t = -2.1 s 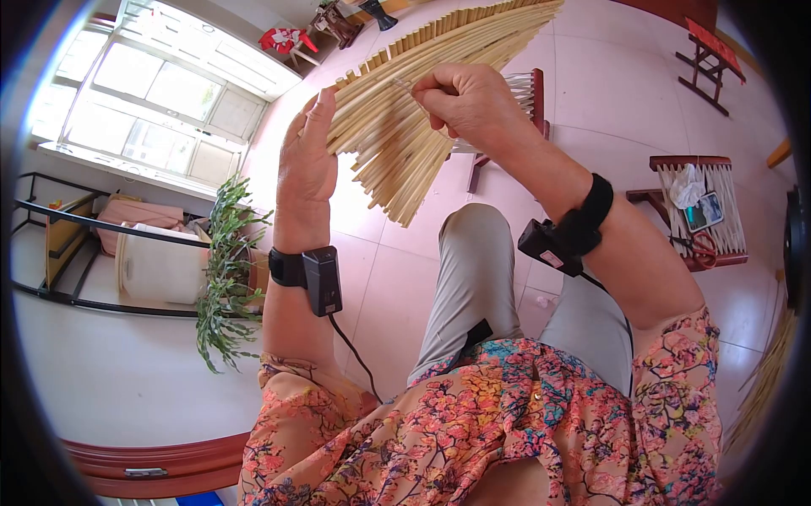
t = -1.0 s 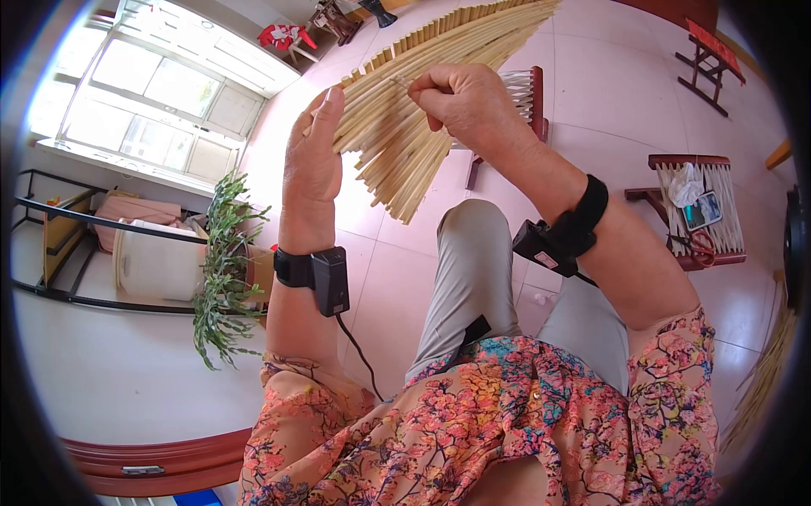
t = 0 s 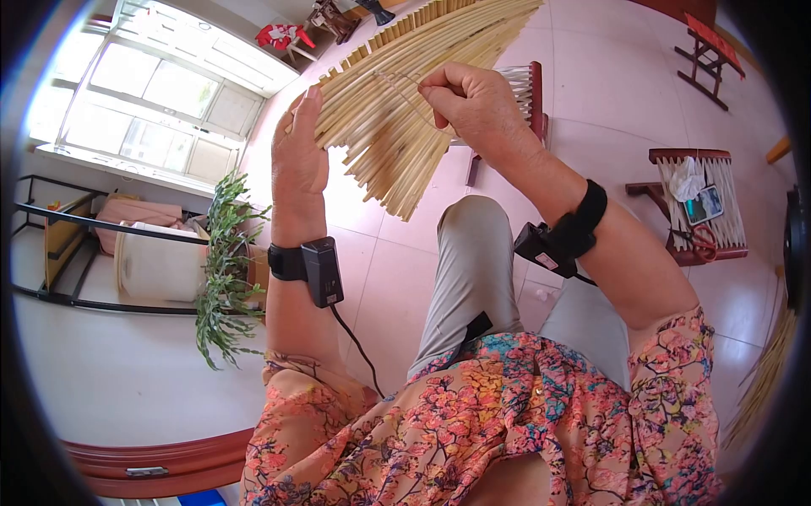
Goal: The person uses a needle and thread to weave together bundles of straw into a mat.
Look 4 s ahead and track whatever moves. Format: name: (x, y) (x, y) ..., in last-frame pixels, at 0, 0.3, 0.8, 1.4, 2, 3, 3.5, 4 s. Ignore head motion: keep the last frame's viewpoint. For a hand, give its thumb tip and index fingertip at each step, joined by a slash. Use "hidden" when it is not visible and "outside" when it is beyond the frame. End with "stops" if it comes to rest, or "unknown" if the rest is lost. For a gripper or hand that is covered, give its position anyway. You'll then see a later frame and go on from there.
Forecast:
woven straw mat: (400, 100) (401, 98) (397, 101) (396, 103) (403, 106) (435, 119) (398, 99) (394, 100)
needle with white thread: (408, 80) (447, 60) (397, 78) (394, 78) (402, 83) (439, 112) (386, 85) (383, 86)
left hand: (309, 87)/(320, 83) (307, 88)/(320, 82) (311, 89)/(323, 84) (319, 87)/(333, 82) (330, 93)/(340, 88) (370, 117)/(384, 105) (310, 93)/(326, 85) (309, 93)/(325, 85)
right hand: (429, 89)/(425, 94) (462, 64)/(455, 71) (413, 82)/(411, 86) (408, 83)/(409, 88) (419, 88)/(415, 90) (457, 123)/(450, 127) (394, 86)/(396, 93) (394, 88)/(395, 92)

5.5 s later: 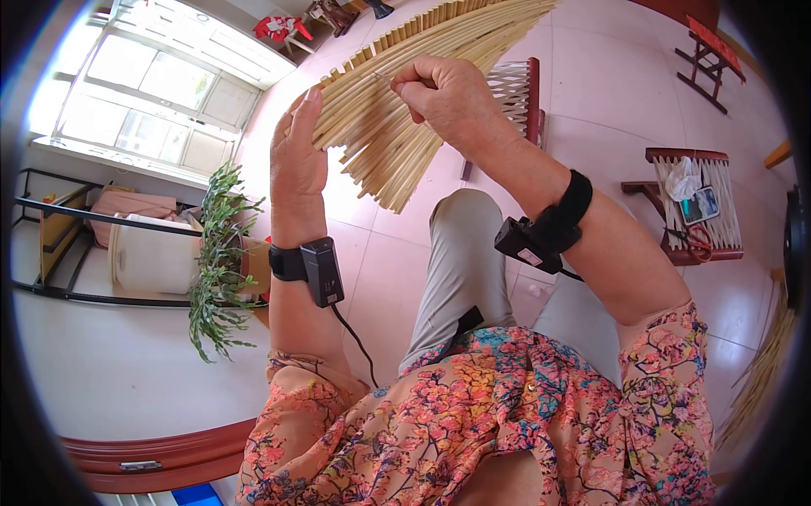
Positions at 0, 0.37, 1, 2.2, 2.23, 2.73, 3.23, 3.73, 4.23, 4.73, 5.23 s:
woven straw mat: (390, 99) (392, 98) (420, 111) (465, 184) (465, 184) (469, 190) (471, 193) (473, 194) (472, 191) stops
needle with white thread: (384, 77) (386, 78) (422, 110) hidden hidden hidden hidden hidden hidden hidden hidden
left hand: (306, 88)/(320, 80) (312, 87)/(324, 80) (358, 122)/(370, 110) (475, 287)/(480, 238) (475, 287)/(480, 239) (474, 291)/(481, 245) (473, 292)/(483, 246) (474, 294)/(484, 245) (476, 291)/(483, 240) (479, 287)/(487, 236) (488, 279)/(495, 230)
right hand: (398, 80)/(400, 87) (400, 80)/(402, 89) (442, 115)/(440, 123) (530, 258)/(525, 252) (530, 258)/(525, 252) (529, 256)/(526, 249) (525, 256)/(526, 252) (524, 254)/(524, 254) (526, 252)/(525, 252) (526, 246)/(528, 239) (532, 242)/(531, 242)

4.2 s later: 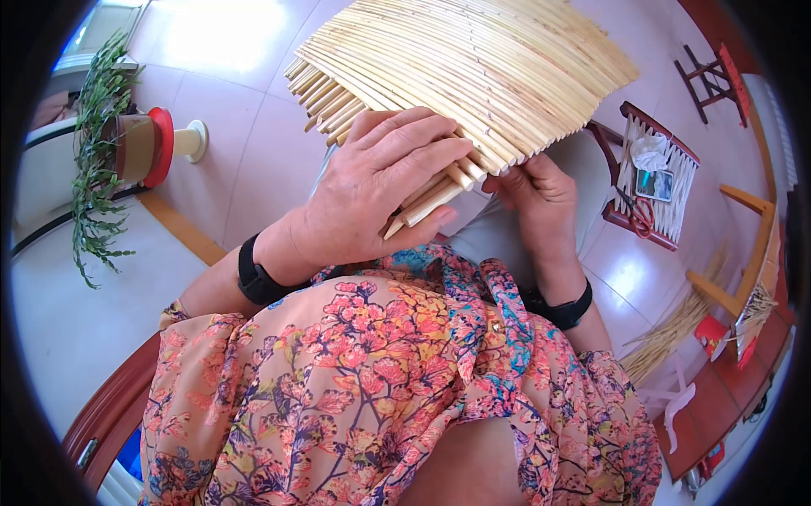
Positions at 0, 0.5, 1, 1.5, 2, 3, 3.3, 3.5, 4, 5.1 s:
woven straw mat: (469, 70) (460, 68) (468, 64) (473, 52) (468, 43) (471, 45) (471, 48) (474, 51) (484, 48) (465, 50)
needle with white thread: hidden hidden hidden (512, 133) (486, 124) hidden hidden hidden hidden hidden
left hand: (435, 203)/(467, 140) (438, 197)/(471, 135) (452, 189)/(482, 130) (467, 162)/(491, 109) (433, 154)/(464, 92) (453, 168)/(482, 111) (462, 170)/(485, 114) (470, 172)/(494, 118) (508, 167)/(523, 125) (509, 180)/(524, 148)
right hand: (497, 163)/(494, 161) (498, 155)/(501, 147) (508, 153)/(504, 151) (515, 135)/(533, 138) (495, 126)/(507, 121) (510, 131)/(507, 133) (515, 129)/(513, 135) (514, 137)/(516, 139) (574, 133)/(548, 124) (542, 130)/(533, 137)

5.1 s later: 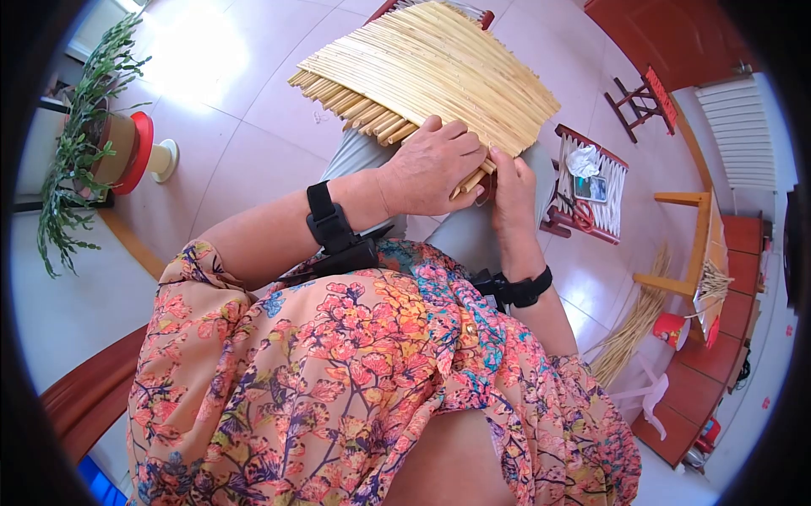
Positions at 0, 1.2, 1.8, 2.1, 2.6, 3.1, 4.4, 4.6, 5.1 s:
woven straw mat: (431, 76) (433, 73) (431, 78) (431, 78) (432, 80) (437, 79) (448, 89) stops
needle with white thread: hidden (475, 144) (473, 143) (472, 145) (506, 74) hidden (552, 122) (533, 138) (507, 155)
left hand: (470, 186)/(481, 157) (461, 182)/(475, 143) (447, 183)/(472, 149) (448, 188)/(471, 152) (453, 190)/(482, 148) (453, 186)/(482, 148) (456, 198)/(480, 159) (457, 192)/(479, 161) (450, 187)/(481, 164)
right hand: (495, 144)/(486, 152) (485, 143)/(482, 139) (481, 143)/(482, 140) (479, 149)/(482, 143) (523, 57)/(522, 58) (582, 23)/(567, 16) (561, 115)/(554, 108) (544, 144)/(536, 135) (534, 154)/(523, 143)

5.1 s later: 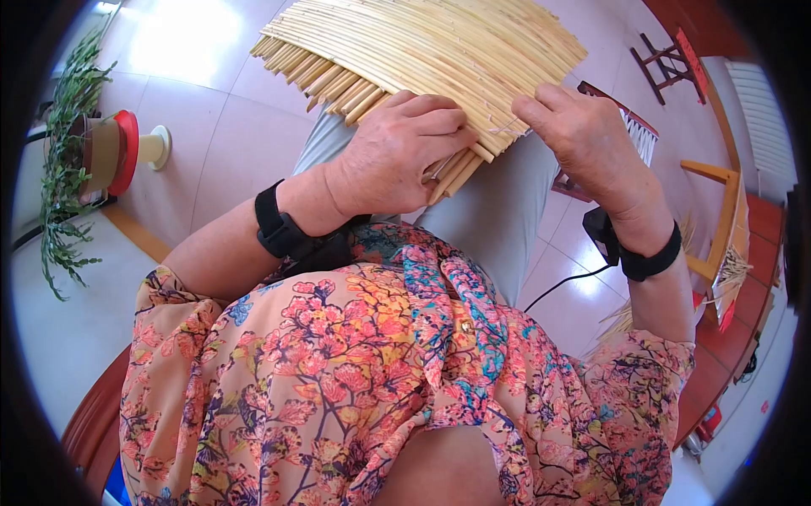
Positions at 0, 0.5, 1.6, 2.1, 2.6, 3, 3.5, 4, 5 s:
woven straw mat: (428, 51) (428, 52) (428, 54) (422, 56) (424, 55) (425, 54) outside hidden hidden
needle with white thread: (509, 121) (504, 126) (498, 127) (496, 127) (494, 128) (495, 125) outside hidden hidden
left hand: (440, 162)/(477, 133) (440, 164)/(475, 137) (453, 181)/(475, 133) (454, 188)/(473, 132) unknown

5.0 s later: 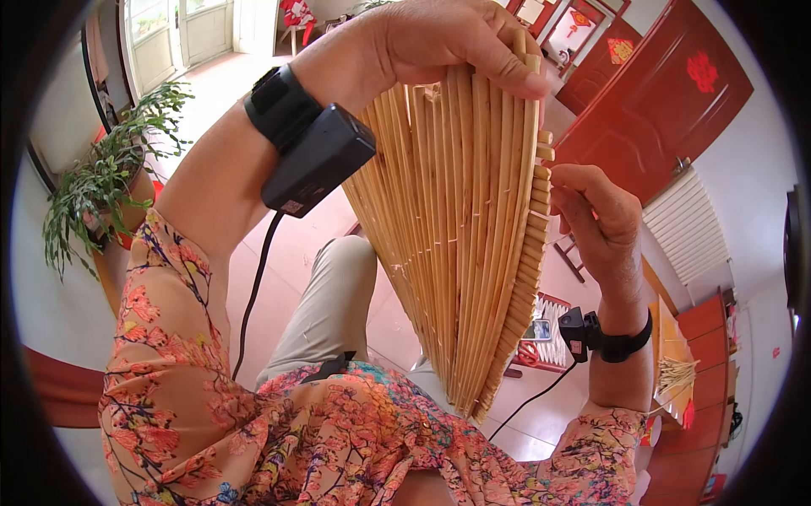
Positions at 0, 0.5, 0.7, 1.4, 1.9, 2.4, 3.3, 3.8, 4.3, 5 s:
woven straw mat: (459, 215) (433, 226) (432, 226) (437, 227) (430, 229) (430, 230) (435, 228) (434, 230) (439, 200) (441, 244)
left hand: (536, 87)/(528, 98) (513, 108)/(503, 111) (512, 116)/(500, 111) (500, 113)/(490, 110) (499, 123)/(484, 114) (497, 127)/(483, 120) (497, 114)/(490, 111) (499, 117)/(497, 111) (470, 65)/(469, 65) (448, 163)/(444, 166)
right hand: (558, 191)/(548, 176) (535, 179)/(529, 174) (530, 176)/(524, 172) (538, 181)/(528, 175) (516, 176)/(507, 168) (513, 175)/(495, 165) (497, 172)/(509, 149) (489, 167)/(517, 135) (535, 202)/(585, 117) (469, 226)/(481, 203)

